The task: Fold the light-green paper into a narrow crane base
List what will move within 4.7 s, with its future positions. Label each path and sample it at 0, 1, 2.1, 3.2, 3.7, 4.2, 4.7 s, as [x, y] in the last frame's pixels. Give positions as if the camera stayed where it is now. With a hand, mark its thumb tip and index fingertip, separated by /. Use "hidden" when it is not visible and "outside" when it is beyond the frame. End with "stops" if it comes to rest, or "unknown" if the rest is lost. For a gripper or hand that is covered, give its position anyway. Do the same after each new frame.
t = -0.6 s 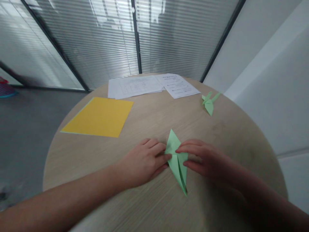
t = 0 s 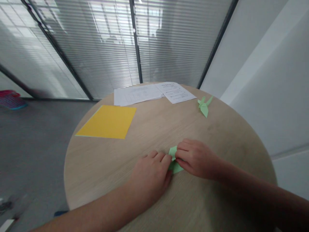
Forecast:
light-green diamond-shaped folded paper: [174, 160] [180, 167] [176, 168] stops
left hand: [169, 172]/[168, 168] [164, 158]/[162, 158] [162, 162]/[165, 158] [162, 168]/[163, 166] [164, 172]/[166, 165] [163, 178]/[167, 167] [163, 178]/[169, 164]
right hand: [177, 158]/[180, 161] [176, 152]/[178, 155] [180, 163]/[177, 169] [182, 168]/[177, 170] [182, 169]/[177, 171] [184, 169]/[177, 170] [184, 169]/[180, 172]

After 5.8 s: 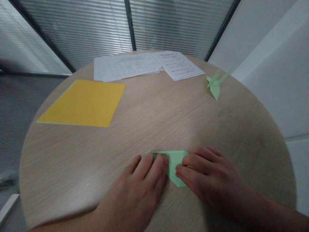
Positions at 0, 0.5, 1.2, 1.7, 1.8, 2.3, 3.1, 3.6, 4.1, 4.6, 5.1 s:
left hand: [157, 182]/[167, 165] [159, 182]/[167, 166] [157, 181]/[166, 163] [156, 180]/[167, 162] [159, 180]/[167, 162] [156, 174]/[159, 157] [165, 187]/[159, 161] [161, 171]/[166, 161] [163, 161]/[166, 156] [145, 161]/[149, 157] [159, 192]/[168, 173]
right hand: [181, 171]/[180, 178] [178, 165]/[174, 158] [179, 164]/[178, 159] [183, 163]/[182, 153] [181, 165]/[175, 152] [181, 166]/[171, 161] [184, 167]/[171, 162] [176, 164]/[171, 163] [177, 164]/[170, 162] [177, 164]/[171, 162] [180, 164]/[171, 163]

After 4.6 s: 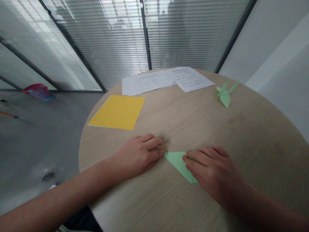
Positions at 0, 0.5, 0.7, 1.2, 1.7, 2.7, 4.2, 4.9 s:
light-green diamond-shaped folded paper: [184, 166] [189, 167] [191, 159] [192, 158] [193, 156] [191, 157] [189, 152] [189, 151]
left hand: [161, 157]/[164, 155] [174, 181]/[181, 168] [185, 193]/[186, 175] [193, 191]/[196, 174] [193, 192]/[198, 175] [180, 158]/[186, 158] [180, 171]/[186, 163] [177, 160]/[184, 156]
right hand: [189, 162]/[183, 160] [192, 162]/[184, 161] [196, 154]/[192, 157] [186, 150]/[192, 154] [185, 143]/[194, 149] [192, 152]/[182, 148] [189, 148]/[184, 139] [192, 151]/[190, 152]

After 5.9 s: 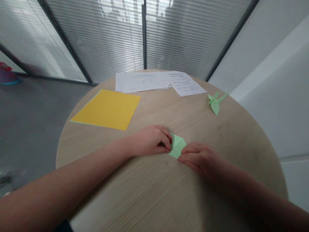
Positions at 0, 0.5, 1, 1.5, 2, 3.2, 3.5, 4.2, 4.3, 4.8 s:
left hand: [171, 151]/[170, 155] [171, 150]/[170, 155] [172, 150]/[174, 157] [170, 149]/[174, 156] [170, 147]/[174, 155] [171, 150]/[174, 145] [171, 149]/[177, 132] [160, 119]/[159, 117] [159, 119]/[159, 116] [163, 126]/[162, 125]
right hand: [183, 160]/[182, 168] [177, 158]/[172, 162] [178, 158]/[173, 161] [192, 163]/[186, 170] [206, 171]/[198, 177] [193, 160]/[183, 152] [201, 161]/[197, 141] [179, 154]/[173, 134] [179, 152]/[173, 133] [177, 150]/[176, 133]

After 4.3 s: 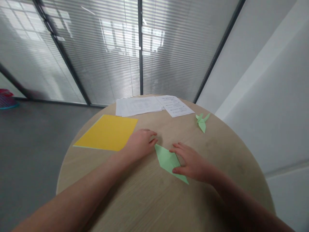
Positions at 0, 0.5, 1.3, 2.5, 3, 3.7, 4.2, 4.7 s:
light-green diamond-shaped folded paper: [169, 162] [170, 161] [174, 145] [175, 147] [176, 146] [178, 144] stops
left hand: [156, 139]/[156, 137] [159, 145]/[158, 145] [168, 146]/[167, 129] [171, 147]/[173, 149] [172, 144]/[172, 142] [169, 144]/[170, 141] [172, 143]/[169, 142] [173, 142]/[167, 142]
right hand: [175, 171]/[169, 152] [174, 169]/[172, 152] [176, 147]/[183, 147] [178, 147]/[175, 148] [182, 149]/[178, 150] [185, 149]/[181, 148] [188, 150]/[182, 153] [189, 150]/[182, 148]

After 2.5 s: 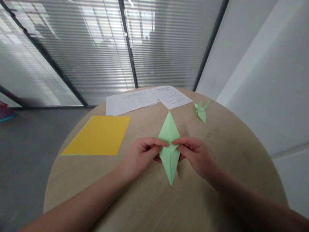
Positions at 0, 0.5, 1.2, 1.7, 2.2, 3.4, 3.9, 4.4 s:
left hand: [165, 146]/[168, 147] [166, 143]/[167, 140] [162, 143]/[164, 140] [165, 142]/[161, 141] [166, 141]/[159, 142] [168, 143]/[166, 153] [168, 144]/[167, 153] unknown
right hand: [173, 145]/[170, 146] [178, 146]/[174, 148] [182, 146]/[176, 147] [184, 148]/[177, 153] [185, 149]/[177, 148] [171, 146]/[168, 148] [170, 145]/[170, 150] [169, 146]/[168, 152]

